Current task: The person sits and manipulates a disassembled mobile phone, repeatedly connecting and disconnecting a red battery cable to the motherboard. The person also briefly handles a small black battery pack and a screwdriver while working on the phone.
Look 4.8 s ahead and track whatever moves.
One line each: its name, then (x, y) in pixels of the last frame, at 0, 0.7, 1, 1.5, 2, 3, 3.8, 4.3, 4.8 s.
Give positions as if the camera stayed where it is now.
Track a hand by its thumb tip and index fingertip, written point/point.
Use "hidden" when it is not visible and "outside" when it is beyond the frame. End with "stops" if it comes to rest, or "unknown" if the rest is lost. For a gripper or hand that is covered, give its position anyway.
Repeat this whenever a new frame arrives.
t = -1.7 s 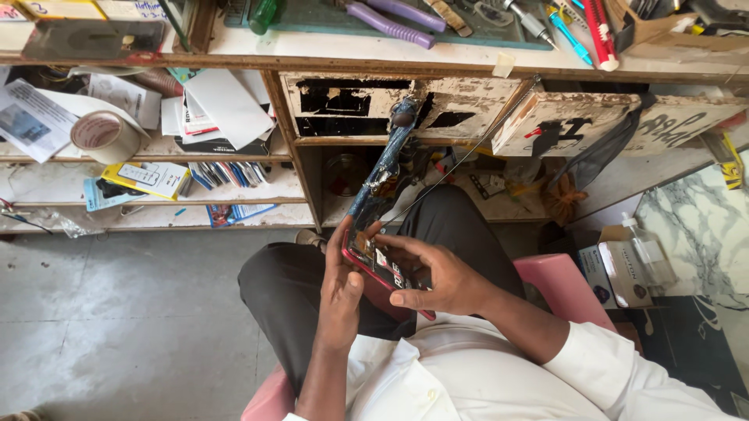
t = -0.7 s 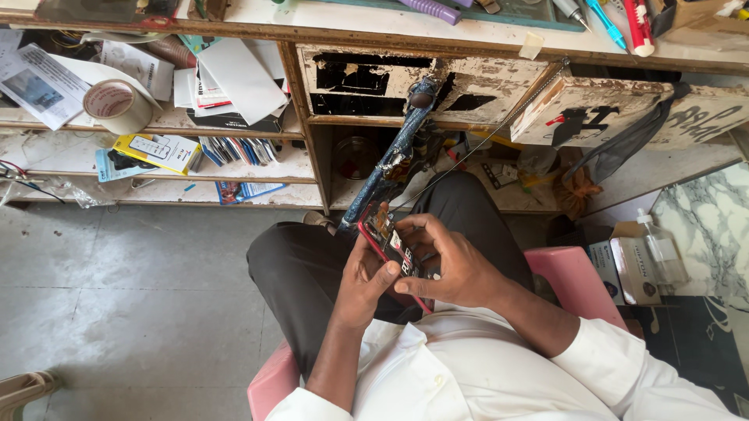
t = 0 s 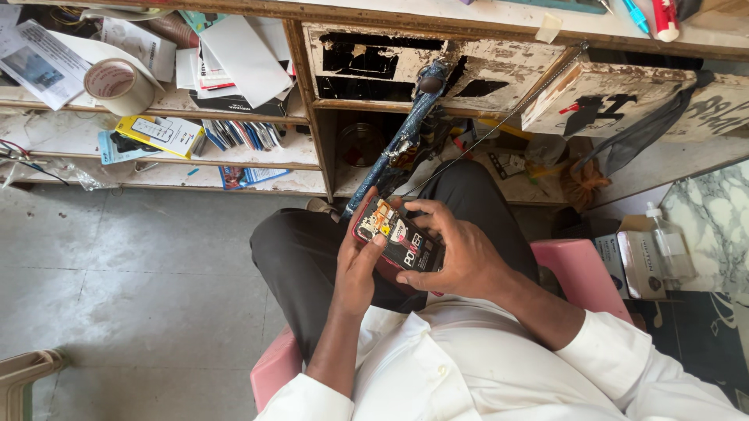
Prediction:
red disassembled phone: (396, 240) (396, 240) (396, 238) (394, 240) (392, 247) (398, 243) (423, 240) (435, 266) (437, 270)
black POWER phone battery: (411, 246) (412, 247) (411, 243) (409, 246) (405, 252) (413, 249) (428, 248) (436, 273) (439, 278)
left hand: (383, 235)/(372, 191) (382, 236)/(372, 191) (371, 225)/(377, 201) (365, 219)/(375, 207) (359, 223)/(369, 216) (370, 219)/(378, 207) (394, 231)/(399, 222) (411, 241)/(406, 212) (415, 247)/(409, 217)
right hand: (403, 282)/(413, 202) (403, 281)/(411, 204) (404, 278)/(412, 201) (410, 275)/(400, 205) (406, 280)/(396, 214) (412, 278)/(405, 208) (425, 220)/(417, 194) (426, 231)/(416, 221) (427, 236)/(425, 229)

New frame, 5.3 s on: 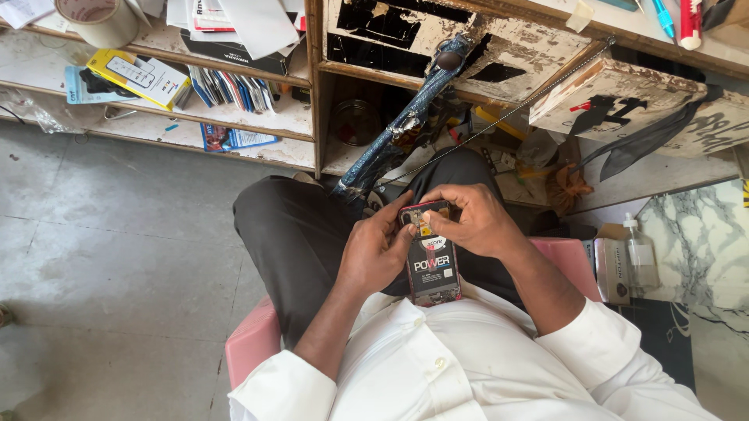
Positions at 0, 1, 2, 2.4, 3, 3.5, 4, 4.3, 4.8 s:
red disassembled phone: (431, 254) (426, 245) (427, 246) (411, 229) (405, 232) (404, 239) (414, 255) stops
black POWER phone battery: (432, 262) (427, 251) (428, 251) (414, 232) (409, 236) (408, 240) (417, 257) stops
left hand: (414, 227)/(409, 193) (406, 216)/(411, 194) (409, 218)/(412, 192) (378, 202)/(378, 180) (376, 205)/(375, 186) (382, 212)/(380, 192) (393, 225)/(394, 210) (399, 226)/(399, 210) (400, 228)/(401, 211)
right hand: (429, 219)/(422, 207) (450, 202)/(441, 185) (435, 229)/(439, 218) (435, 258)/(435, 227) (421, 270)/(425, 250) (422, 277)/(415, 252) (430, 272)/(418, 256) (435, 294)/(425, 261) (434, 297)/(425, 263)

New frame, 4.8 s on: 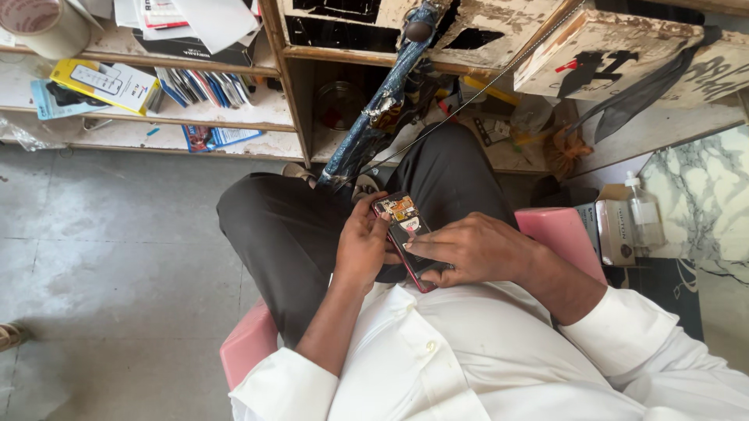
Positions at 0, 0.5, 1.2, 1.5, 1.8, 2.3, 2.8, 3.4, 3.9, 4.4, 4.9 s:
red disassembled phone: (408, 240) (407, 239) (411, 238) (409, 236) (405, 235) (399, 232) (387, 215) (382, 214) (383, 213) stops
black POWER phone battery: (413, 242) (411, 243) (416, 241) (415, 241) (411, 239) (418, 227) (410, 208) (403, 202) (409, 200) (422, 188) (532, 23)
left hand: (388, 214)/(388, 197) (384, 212)/(385, 196) (386, 210)/(387, 193) (383, 209)/(383, 190) (381, 208)/(380, 188) (370, 206)/(368, 186) (355, 195)/(350, 173) (350, 191)/(342, 172) stops
right hand: (427, 282)/(415, 249) (423, 279)/(424, 260) (428, 280)/(427, 249) (428, 282)/(425, 255) (424, 272)/(423, 253) (437, 256)/(427, 245) (423, 235)/(424, 220) (417, 226)/(417, 210) (418, 218)/(417, 194) (431, 198)/(429, 178) (545, 58)/(561, 44)

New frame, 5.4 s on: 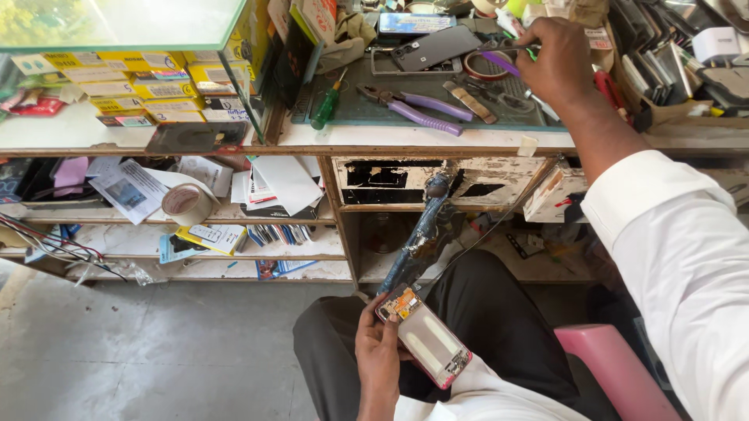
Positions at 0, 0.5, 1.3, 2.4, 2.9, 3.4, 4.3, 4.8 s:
red disassembled phone: (425, 338) (426, 339) (443, 345) (443, 354) (434, 359) (433, 361) stops
black POWER phone battery: (505, 117) (492, 64) hidden hidden hidden hidden hidden hidden
left hand: (393, 316)/(386, 296) (395, 316)/(389, 296) (417, 326)/(407, 293) (429, 332)/(427, 311) (422, 324)/(423, 322) (428, 329)/(422, 322) (430, 336)/(423, 340) (431, 333)/(421, 339)
right hand: (522, 48)/(526, 45) (511, 78)/(501, 62) (440, 318)/(431, 301) (447, 313)/(440, 312) (445, 321)/(432, 317) (441, 328)/(435, 325) (440, 335)/(439, 335) (439, 337)/(440, 337)

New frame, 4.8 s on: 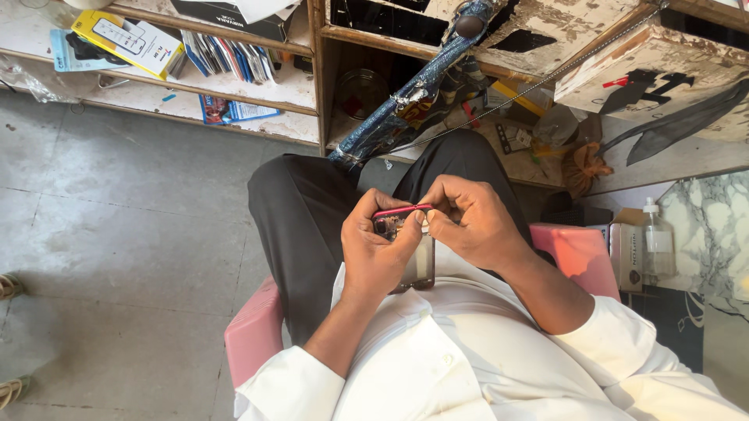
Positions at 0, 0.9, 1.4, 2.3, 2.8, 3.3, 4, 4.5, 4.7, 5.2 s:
red disassembled phone: (410, 246) (408, 238) (421, 231) (416, 232) stops
left hand: (420, 212)/(406, 217) (401, 195)/(401, 187) (397, 206)/(415, 188) (401, 211)/(411, 191) (404, 205)/(414, 196) (407, 204)/(416, 199) (413, 207)/(420, 202) (405, 201)/(413, 197) (413, 199)/(418, 197) (417, 200)/(417, 193)
right hand: (426, 217)/(427, 217) (427, 195)/(420, 197) (445, 176)/(438, 180) (440, 188)/(428, 185) (444, 188)/(431, 187) (436, 196)/(423, 191) (438, 200)/(424, 193) (459, 198)/(444, 176) (458, 201)/(447, 180) (458, 204)/(452, 188)

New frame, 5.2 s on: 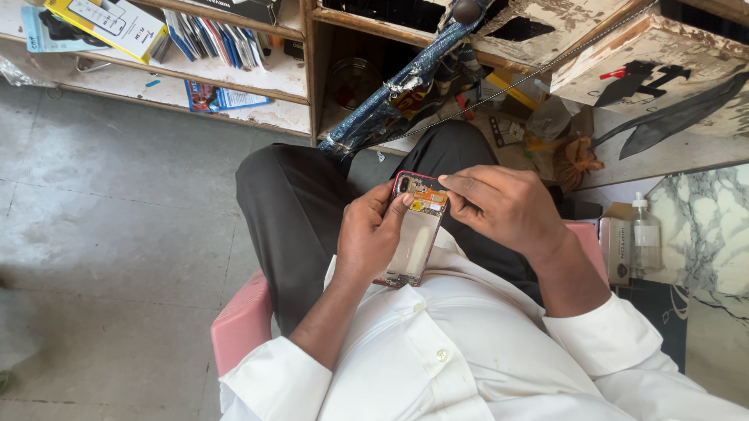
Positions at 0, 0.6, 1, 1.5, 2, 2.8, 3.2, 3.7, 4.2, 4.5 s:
left hand: (411, 192)/(410, 184) (410, 194)/(410, 186) (413, 194)/(410, 188) (414, 195)/(412, 187) (411, 193)/(417, 180) (398, 202)/(412, 179) (400, 201)/(412, 179) (401, 202)/(413, 178) stops
right hand: (453, 196)/(447, 180) (449, 195)/(447, 176) (450, 198)/(452, 186) (451, 201)/(452, 189) (450, 196)/(459, 188) (450, 194)/(451, 178) (438, 211)/(438, 197) (438, 209)/(439, 196) (448, 210)/(447, 197) (446, 208)/(445, 198)

